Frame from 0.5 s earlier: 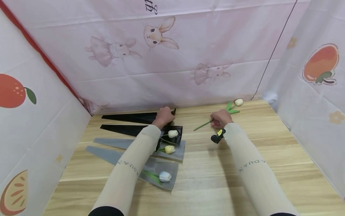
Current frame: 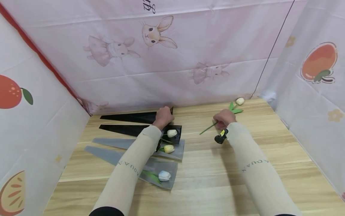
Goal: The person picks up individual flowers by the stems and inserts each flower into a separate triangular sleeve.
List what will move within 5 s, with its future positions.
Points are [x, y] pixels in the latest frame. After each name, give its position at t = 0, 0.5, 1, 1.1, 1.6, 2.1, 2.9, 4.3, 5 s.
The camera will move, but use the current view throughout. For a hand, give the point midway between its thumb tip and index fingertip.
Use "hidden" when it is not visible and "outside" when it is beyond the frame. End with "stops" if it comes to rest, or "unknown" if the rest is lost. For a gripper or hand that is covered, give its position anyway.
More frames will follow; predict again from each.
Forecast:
cream tulip with green stem: [227, 115] [229, 114] [233, 106] [232, 104] [227, 96] [220, 90] [212, 87] [193, 99] [191, 99]
black triangular flower sleeve: [142, 118] [143, 118] [141, 119] [141, 118] [144, 118] [145, 118] [147, 118] [153, 122] [154, 122]
left hand: [168, 117] [168, 117] [168, 118] [167, 118] [170, 123] [170, 123] [173, 120] [180, 117] [181, 117]
right hand: [214, 121] [215, 119] [215, 111] [214, 109] [208, 106] [199, 101] [190, 99] [179, 113] [181, 113]

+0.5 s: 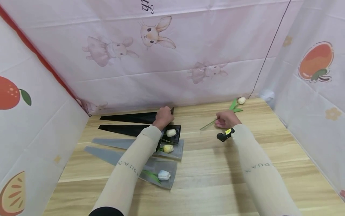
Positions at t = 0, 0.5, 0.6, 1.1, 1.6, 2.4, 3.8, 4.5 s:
cream tulip with green stem: [227, 113] [231, 106] [230, 103] [226, 96] [219, 90] [211, 87] [191, 99] [190, 99]
black triangular flower sleeve: [142, 118] [140, 119] [140, 118] [143, 118] [144, 118] [146, 118] [152, 121] [153, 121]
left hand: [167, 117] [167, 118] [167, 118] [169, 122] [170, 123] [172, 119] [179, 117] [180, 116]
right hand: [213, 118] [213, 110] [212, 109] [206, 105] [198, 101] [189, 99] [178, 112] [180, 113]

